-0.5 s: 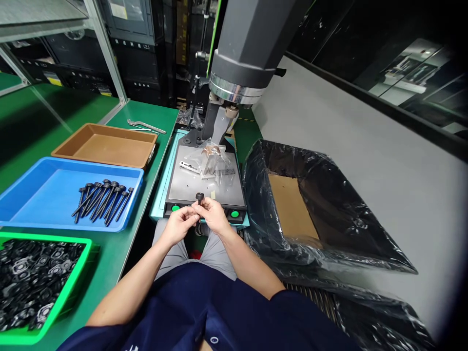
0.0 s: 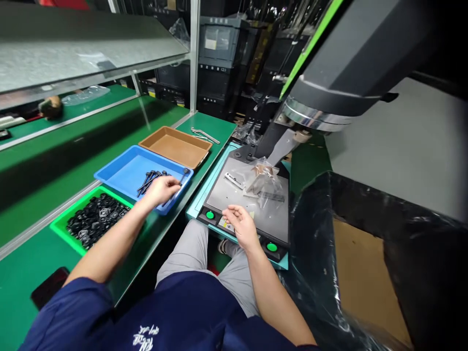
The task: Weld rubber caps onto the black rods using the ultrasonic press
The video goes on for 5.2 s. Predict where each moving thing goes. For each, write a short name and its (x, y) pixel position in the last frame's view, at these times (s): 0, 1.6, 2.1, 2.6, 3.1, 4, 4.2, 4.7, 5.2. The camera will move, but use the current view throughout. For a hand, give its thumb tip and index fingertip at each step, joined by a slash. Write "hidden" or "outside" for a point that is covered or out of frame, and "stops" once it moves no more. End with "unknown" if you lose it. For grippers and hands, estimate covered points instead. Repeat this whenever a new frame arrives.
black rod with cap: (182, 178) (173, 192) stops
black rod: hidden hidden hidden (361, 280) (391, 275) (231, 238) (235, 240) (247, 238) (256, 231)
black rubber cap: hidden hidden hidden hidden (215, 209) (223, 224) (229, 226) (242, 231) (254, 225)

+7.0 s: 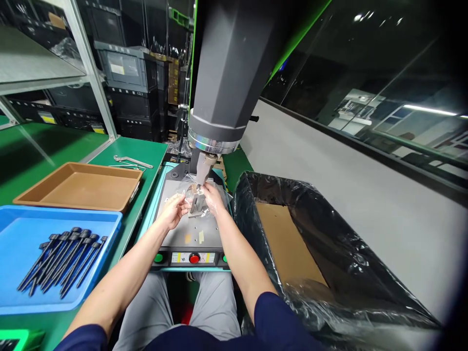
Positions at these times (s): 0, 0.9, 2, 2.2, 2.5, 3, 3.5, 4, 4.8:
clear plastic film: (192, 198) (196, 181) (197, 197) (196, 197) (197, 197) (198, 195) (198, 195) (198, 195) (199, 199)
left hand: (187, 194)/(184, 198) (186, 186)/(182, 189) unknown
right hand: (201, 186)/(198, 185) (212, 181)/(211, 176) (213, 206)/(215, 206) (214, 208)/(216, 208) (214, 208)/(215, 208) (227, 221)/(223, 224) (227, 258)/(241, 246) (228, 260)/(238, 247) (212, 245)/(210, 240)

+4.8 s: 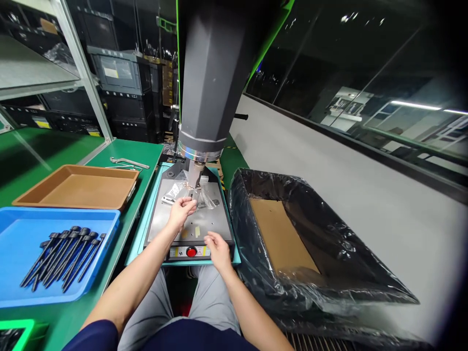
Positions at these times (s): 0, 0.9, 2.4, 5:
black rod: hidden (196, 191) (179, 236) hidden
black rubber cap: hidden (198, 185) (179, 229) hidden
left hand: (197, 199)/(191, 198) (197, 194)/(186, 183) (179, 253)/(181, 249) (90, 277)/(87, 264)
right hand: (207, 238)/(206, 233) (192, 187)/(193, 181) (176, 244)/(172, 242) (267, 218)/(269, 225)

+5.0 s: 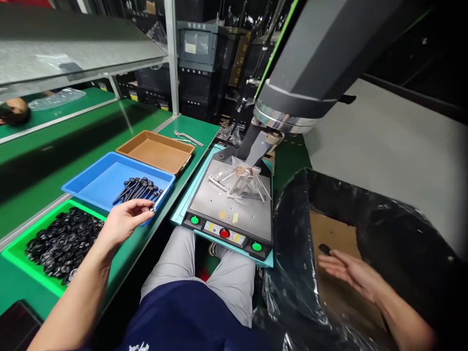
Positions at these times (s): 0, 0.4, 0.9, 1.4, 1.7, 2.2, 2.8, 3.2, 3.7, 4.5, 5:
black rod: (338, 258) (289, 259) (218, 237) (222, 243) (225, 241) (237, 251) (230, 240) (229, 199) (247, 177) stops
black rubber cap: (153, 209) (201, 211) (209, 228) (215, 237) (222, 231) (236, 230) (229, 222) (234, 188) (252, 169) stops
left hand: (156, 214)/(153, 205) (202, 218)/(201, 208) (207, 234)/(210, 222) (212, 244)/(217, 233) (218, 233)/(220, 228) (230, 212)/(229, 205) (236, 180)/(229, 181) (229, 176)/(225, 178) (230, 172)/(225, 173) stops
right hand: (335, 235)/(334, 245) (276, 259)/(273, 259) (216, 239)/(209, 231) (222, 244)/(215, 243) (222, 240)/(219, 237) (240, 230)/(234, 227) (231, 218)/(228, 220) (233, 190)/(232, 186) (248, 171)/(250, 167) (244, 168)/(247, 167) (255, 171)/(254, 167)

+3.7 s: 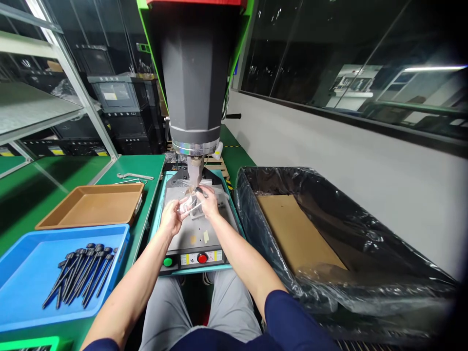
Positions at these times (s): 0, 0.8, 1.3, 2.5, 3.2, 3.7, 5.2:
left hand: (181, 200)/(177, 203) (179, 198)/(176, 201) (181, 197)/(176, 201) (187, 202)/(182, 200) (164, 236)/(159, 232) (166, 260)/(155, 249) (192, 209)/(190, 211)
right hand: (197, 192)/(197, 187) (193, 191)/(196, 188) (203, 189)/(201, 185) (208, 191)/(213, 191) (237, 226)/(238, 226) (236, 254)/(243, 239) (202, 219)/(200, 213)

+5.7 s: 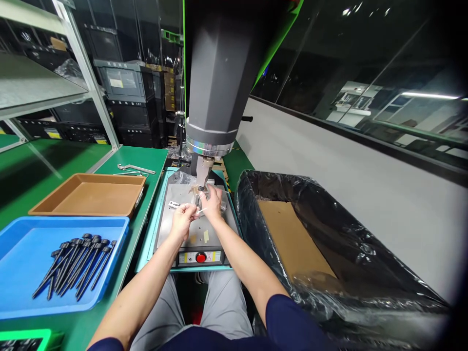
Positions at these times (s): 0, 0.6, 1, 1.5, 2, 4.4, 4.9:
black rod: (201, 195) (204, 217) (218, 253) (205, 250) (193, 252) hidden hidden
black rubber cap: (202, 188) (208, 209) (213, 248) (205, 243) (192, 245) hidden hidden
black rod: hidden hidden hidden hidden hidden (276, 226) (239, 247)
left hand: (197, 205)/(194, 208) (197, 205)/(195, 208) (196, 235)/(191, 230) (205, 259)/(203, 257) (196, 270)/(195, 269) unknown
right hand: (202, 193)/(205, 187) (207, 206)/(209, 203) (207, 255)/(213, 246) (200, 257)/(202, 242) (183, 261)/(188, 256) (272, 220)/(273, 222) (240, 253)/(238, 251)

